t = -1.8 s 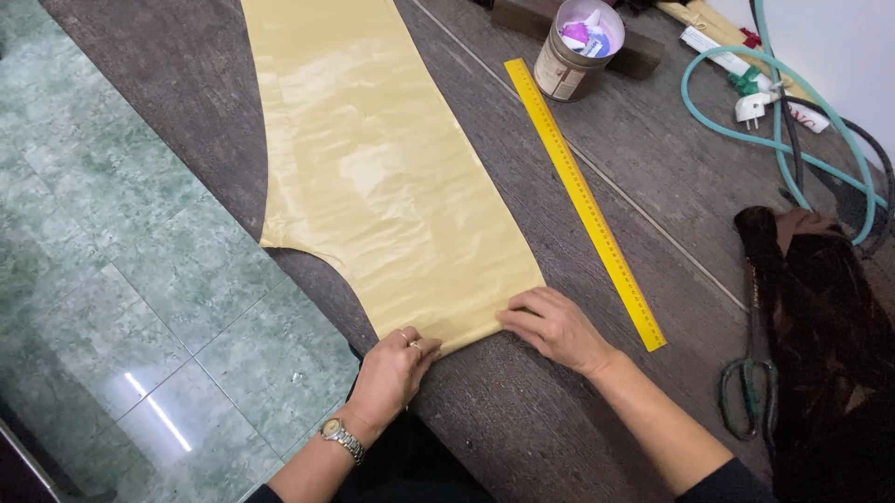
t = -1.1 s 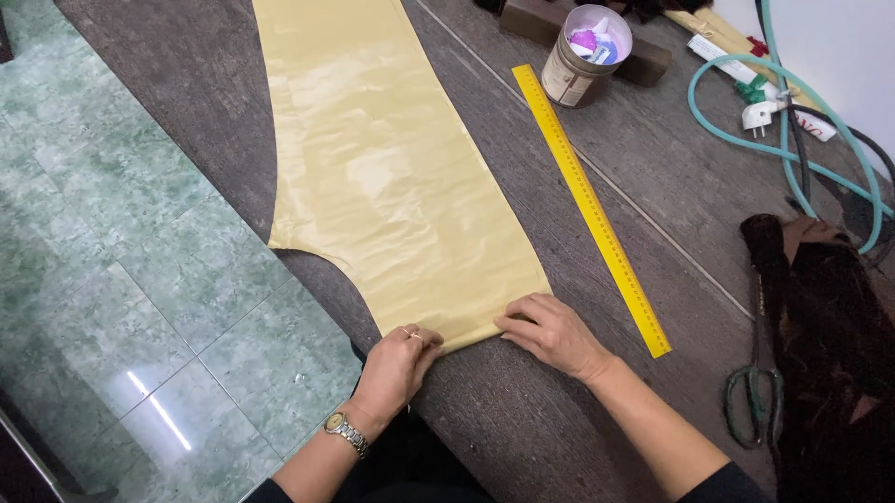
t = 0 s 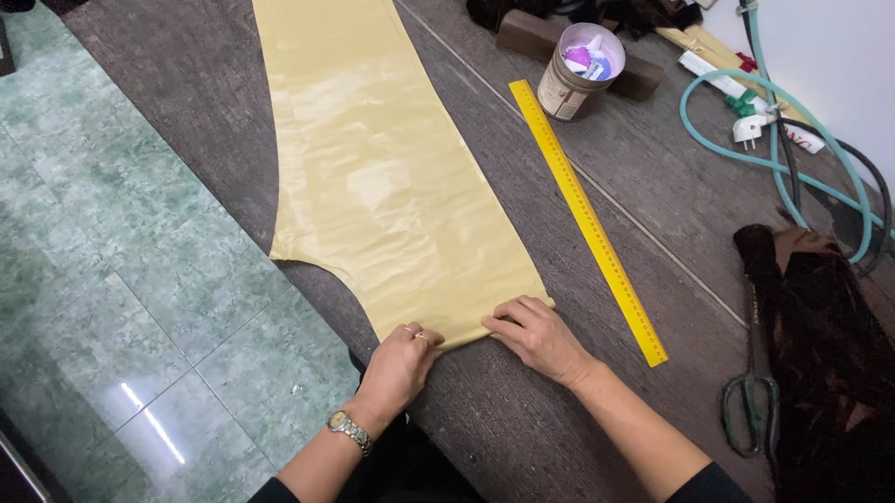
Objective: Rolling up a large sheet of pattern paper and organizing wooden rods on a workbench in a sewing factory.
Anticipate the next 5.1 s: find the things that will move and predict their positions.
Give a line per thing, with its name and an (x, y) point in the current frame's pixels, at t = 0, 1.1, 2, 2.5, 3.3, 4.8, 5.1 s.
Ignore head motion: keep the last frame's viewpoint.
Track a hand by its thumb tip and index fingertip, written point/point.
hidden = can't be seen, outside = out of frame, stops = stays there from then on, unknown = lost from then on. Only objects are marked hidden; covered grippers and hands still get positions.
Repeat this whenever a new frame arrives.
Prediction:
tan pattern paper: (389, 175) (374, 153) (348, 125) (340, 116) (337, 102) (351, 98) (353, 99)
left hand: (441, 348)/(440, 340) (434, 324)/(424, 321) (392, 306)/(373, 294) (374, 274)/(347, 267) (371, 263)/(353, 248) (371, 254)/(354, 235) (375, 238)/(342, 264)
right hand: (491, 331)/(485, 321) (456, 329)/(467, 308) (417, 309)/(442, 291) (403, 279)/(436, 266) (401, 253)/(434, 253) (411, 263)/(439, 251) (418, 261)/(436, 242)

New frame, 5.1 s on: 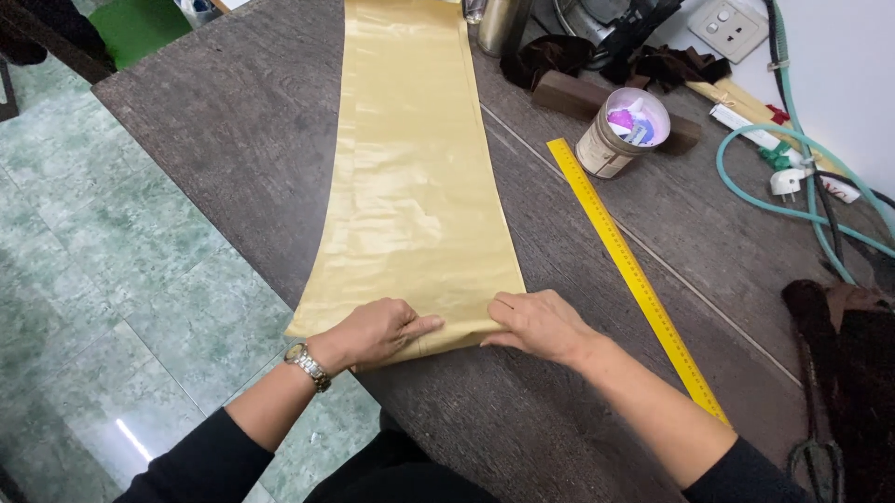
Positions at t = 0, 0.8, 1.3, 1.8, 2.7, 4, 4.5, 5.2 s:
tan pattern paper: (413, 182) (413, 182) (412, 181) (413, 183) (414, 192) (425, 204) (429, 214) (439, 222)
left hand: (438, 323)/(401, 349) (432, 329)/(396, 336) (431, 323)/(392, 336) (430, 328)/(392, 329) (429, 320)/(400, 318) (429, 323)/(399, 321) (436, 333)/(408, 310) (434, 329)/(398, 328)
right hand: (484, 346)/(501, 325) (480, 346)/(500, 329) (480, 346)/(498, 331) (476, 342)/(499, 327) (474, 336)/(507, 336) (465, 338)/(490, 331) (470, 336)/(503, 339) (465, 345)/(497, 341)

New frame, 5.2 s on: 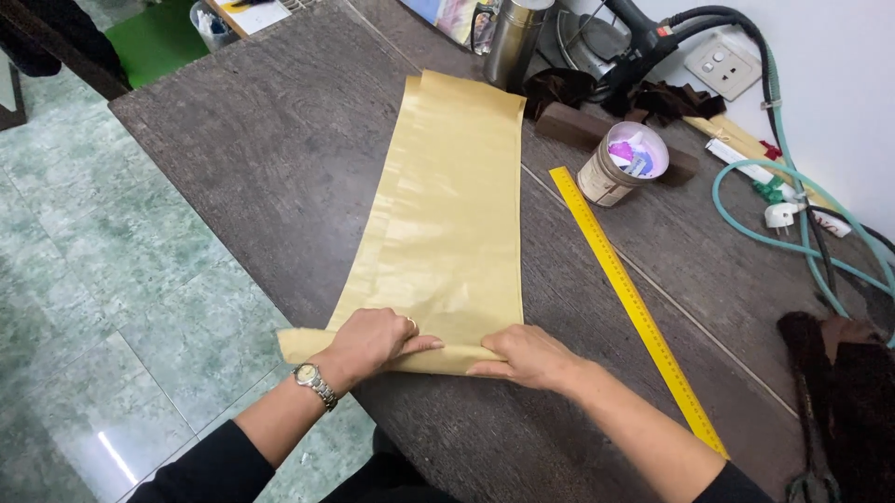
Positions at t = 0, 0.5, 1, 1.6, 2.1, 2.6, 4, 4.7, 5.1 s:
tan pattern paper: (445, 245) (450, 251) (452, 257) (452, 259) (460, 269) (471, 273) (493, 262) (490, 271) (485, 274)
left hand: (438, 351)/(402, 349) (440, 363)/(409, 336) (440, 350)/(404, 337) (433, 355)/(411, 326) (436, 345)/(414, 315) (443, 343)/(415, 317) (483, 330)/(463, 302) (477, 335)/(460, 298) (483, 335)/(458, 310)
right hand: (468, 368)/(499, 364) (470, 360)/(506, 368) (477, 362)/(505, 359) (481, 352)/(512, 359) (486, 353)/(513, 365) (490, 354)/(523, 357) (518, 341)/(548, 344) stops

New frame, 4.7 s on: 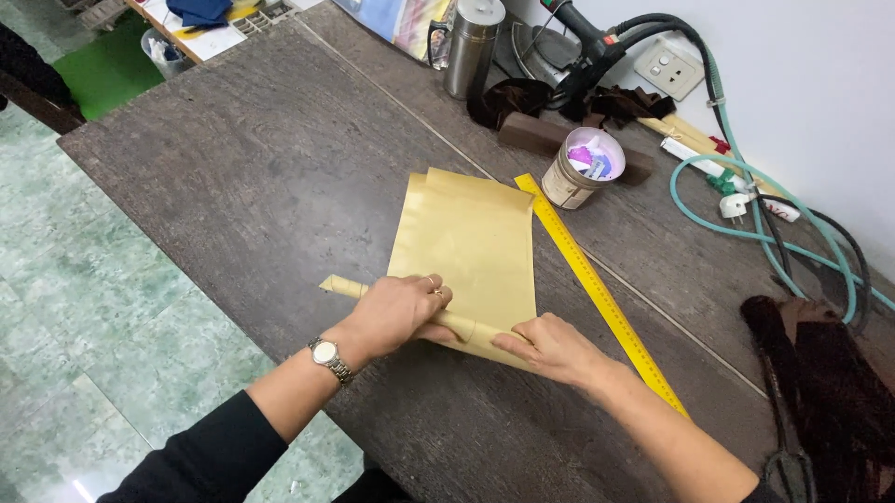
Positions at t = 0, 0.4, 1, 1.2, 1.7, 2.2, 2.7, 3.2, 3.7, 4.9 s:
tan pattern paper: (461, 282) (457, 286) (449, 302) (452, 301) (452, 307) (446, 311) (458, 315) (470, 339) (463, 319) (365, 124)
left hand: (453, 347)/(434, 312) (458, 347)/(433, 324) (450, 349)/(424, 326) (452, 341)/(427, 324) (451, 338)/(424, 319) (451, 338)/(422, 319) (458, 344)/(438, 318) (476, 353)/(440, 335) (464, 336)/(433, 304) (355, 137)/(346, 120)
right hand: (495, 342)/(528, 352) (494, 346)/(524, 347) (493, 344)/(520, 338) (494, 343)/(523, 342) (490, 346)/(517, 337) (484, 341)/(507, 333) (491, 341)/(517, 339) (501, 355)/(525, 340) (488, 329)/(524, 323) (381, 142)/(419, 152)

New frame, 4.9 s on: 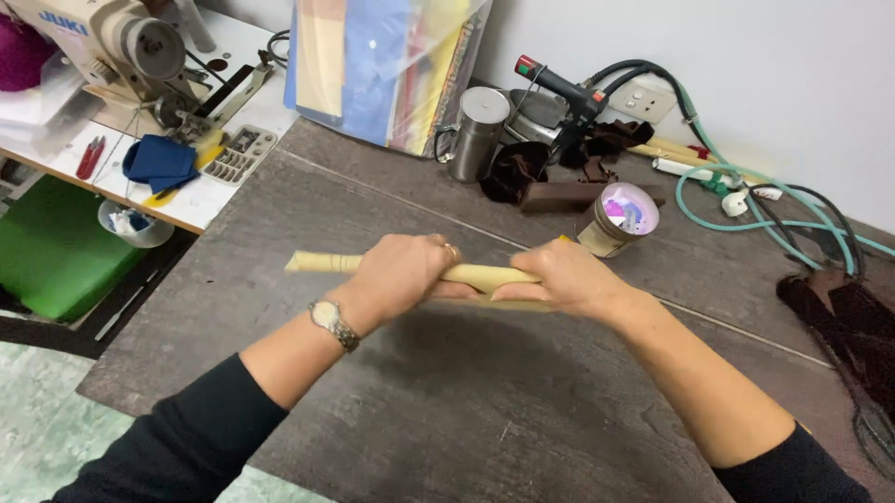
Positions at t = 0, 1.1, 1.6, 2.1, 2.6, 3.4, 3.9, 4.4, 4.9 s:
tan pattern paper: (468, 278) (482, 266) (479, 270) (477, 273) (478, 277) (463, 264) (460, 244) (470, 240) (469, 241)
left hand: (472, 300)/(443, 277) (492, 282)/(457, 272) (487, 286)/(457, 275) (486, 293)/(452, 282) (484, 295)/(455, 286) (470, 271)/(462, 274) (466, 244)/(473, 250) (476, 236)/(485, 247) (475, 235)/(488, 239)
right hand: (495, 294)/(528, 287) (502, 279)/(530, 271) (500, 255)/(525, 280) (496, 270)/(525, 284) (496, 273)/(524, 291) (627, 172)/(625, 182) (612, 181)/(605, 175) (616, 171)/(613, 165) (592, 169)/(594, 167)

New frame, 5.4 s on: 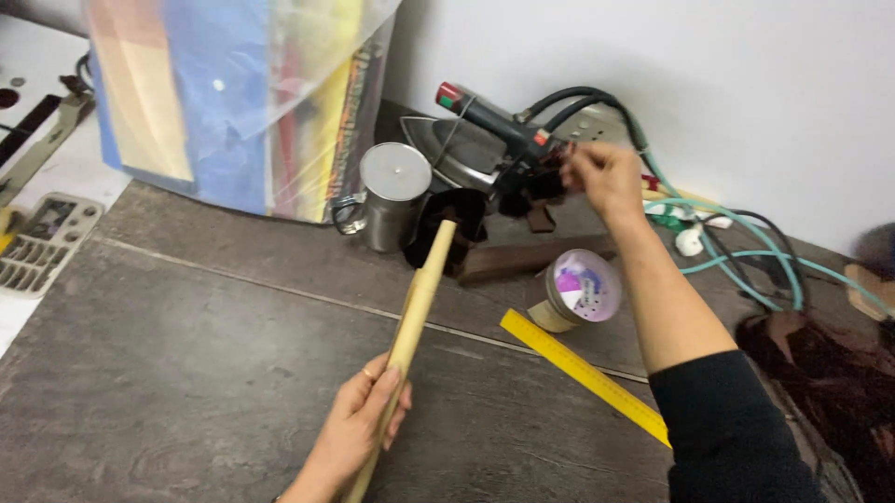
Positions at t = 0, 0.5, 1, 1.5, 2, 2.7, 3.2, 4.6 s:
tan pattern paper: (396, 369) (389, 390) (393, 434) (412, 455) (426, 449) (419, 455) (400, 460) (387, 457)
black and red fabric strip: (566, 170) (471, 362) (366, 415) (382, 424) (408, 428) (407, 450) (403, 449) (420, 439)
left hand: (400, 372)/(416, 369) (394, 391)/(408, 349) (397, 453)/(385, 382) (423, 493)/(412, 414) (414, 455)/(404, 434) (422, 455)/(415, 434) (413, 452)/(414, 435) (405, 455)/(405, 410)
right hand: (567, 154)/(566, 167) (431, 322)/(446, 335) (392, 422)/(388, 426) (417, 429)/(411, 429) (431, 436)/(414, 414) (420, 444)/(411, 428) (415, 451)/(423, 421) (437, 441)/(435, 444)

